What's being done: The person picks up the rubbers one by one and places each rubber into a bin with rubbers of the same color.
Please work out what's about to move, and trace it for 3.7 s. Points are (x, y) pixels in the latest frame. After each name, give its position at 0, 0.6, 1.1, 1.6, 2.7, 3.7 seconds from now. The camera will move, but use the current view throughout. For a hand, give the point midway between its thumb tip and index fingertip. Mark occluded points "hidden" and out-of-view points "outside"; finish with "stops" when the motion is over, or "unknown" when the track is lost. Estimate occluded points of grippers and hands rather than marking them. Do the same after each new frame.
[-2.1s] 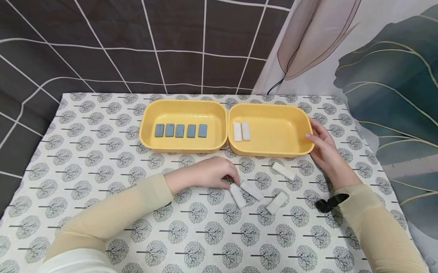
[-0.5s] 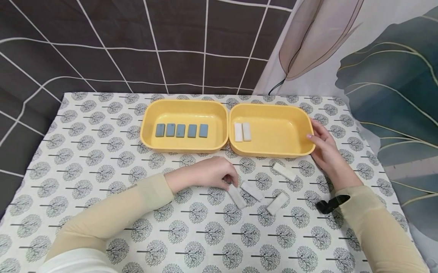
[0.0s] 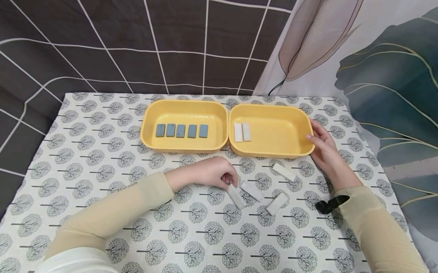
white rectangular eraser: (236, 196) (240, 193) (243, 184) (251, 169) (256, 133) (259, 121)
left hand: (234, 190) (241, 185) (245, 176) (253, 160) (261, 122) (266, 110)

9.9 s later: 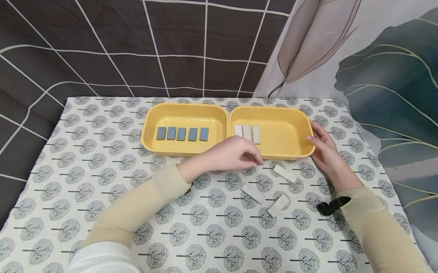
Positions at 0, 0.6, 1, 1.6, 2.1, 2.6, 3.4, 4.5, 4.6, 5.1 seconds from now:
white rectangular eraser: (253, 193) (253, 193) (253, 193) (253, 193) (253, 193) (254, 193) (253, 195) (257, 183) (259, 181) (265, 165)
left hand: (262, 165) (257, 180) (255, 186) (252, 191) (250, 191) (250, 191) (251, 191) (263, 176) (265, 173) (272, 154)

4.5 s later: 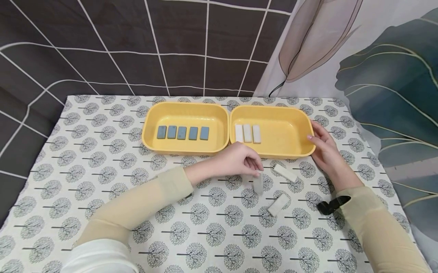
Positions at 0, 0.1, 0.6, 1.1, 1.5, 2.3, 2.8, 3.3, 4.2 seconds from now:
white rectangular eraser: (258, 182) (259, 181) (266, 164) (268, 144) (270, 137) (269, 133) stops
left hand: (264, 175) (266, 172) (273, 153) (274, 132) (276, 125) (275, 120) (276, 122) (273, 121) (271, 122)

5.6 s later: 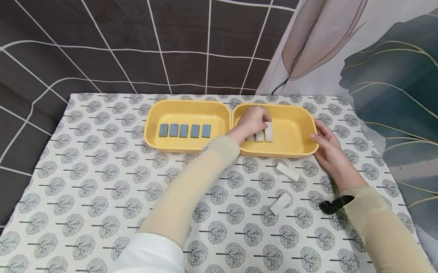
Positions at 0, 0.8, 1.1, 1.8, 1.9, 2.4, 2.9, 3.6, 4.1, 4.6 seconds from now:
left hand: (272, 122) (274, 123) (274, 123) (275, 121) (275, 121) (279, 118) (284, 120) (290, 132) (293, 152) (296, 178)

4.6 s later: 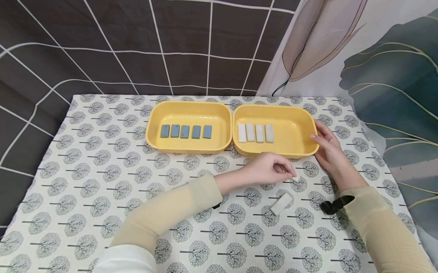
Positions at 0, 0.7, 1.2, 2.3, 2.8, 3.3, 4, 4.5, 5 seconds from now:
white rectangular eraser: (281, 203) (281, 203) (281, 203) (280, 202) (280, 202) (279, 203) (279, 202) (283, 194) (292, 178)
left hand: (296, 178) (297, 195) (295, 199) (290, 201) (289, 199) (288, 198) (288, 195) (292, 186) (300, 167)

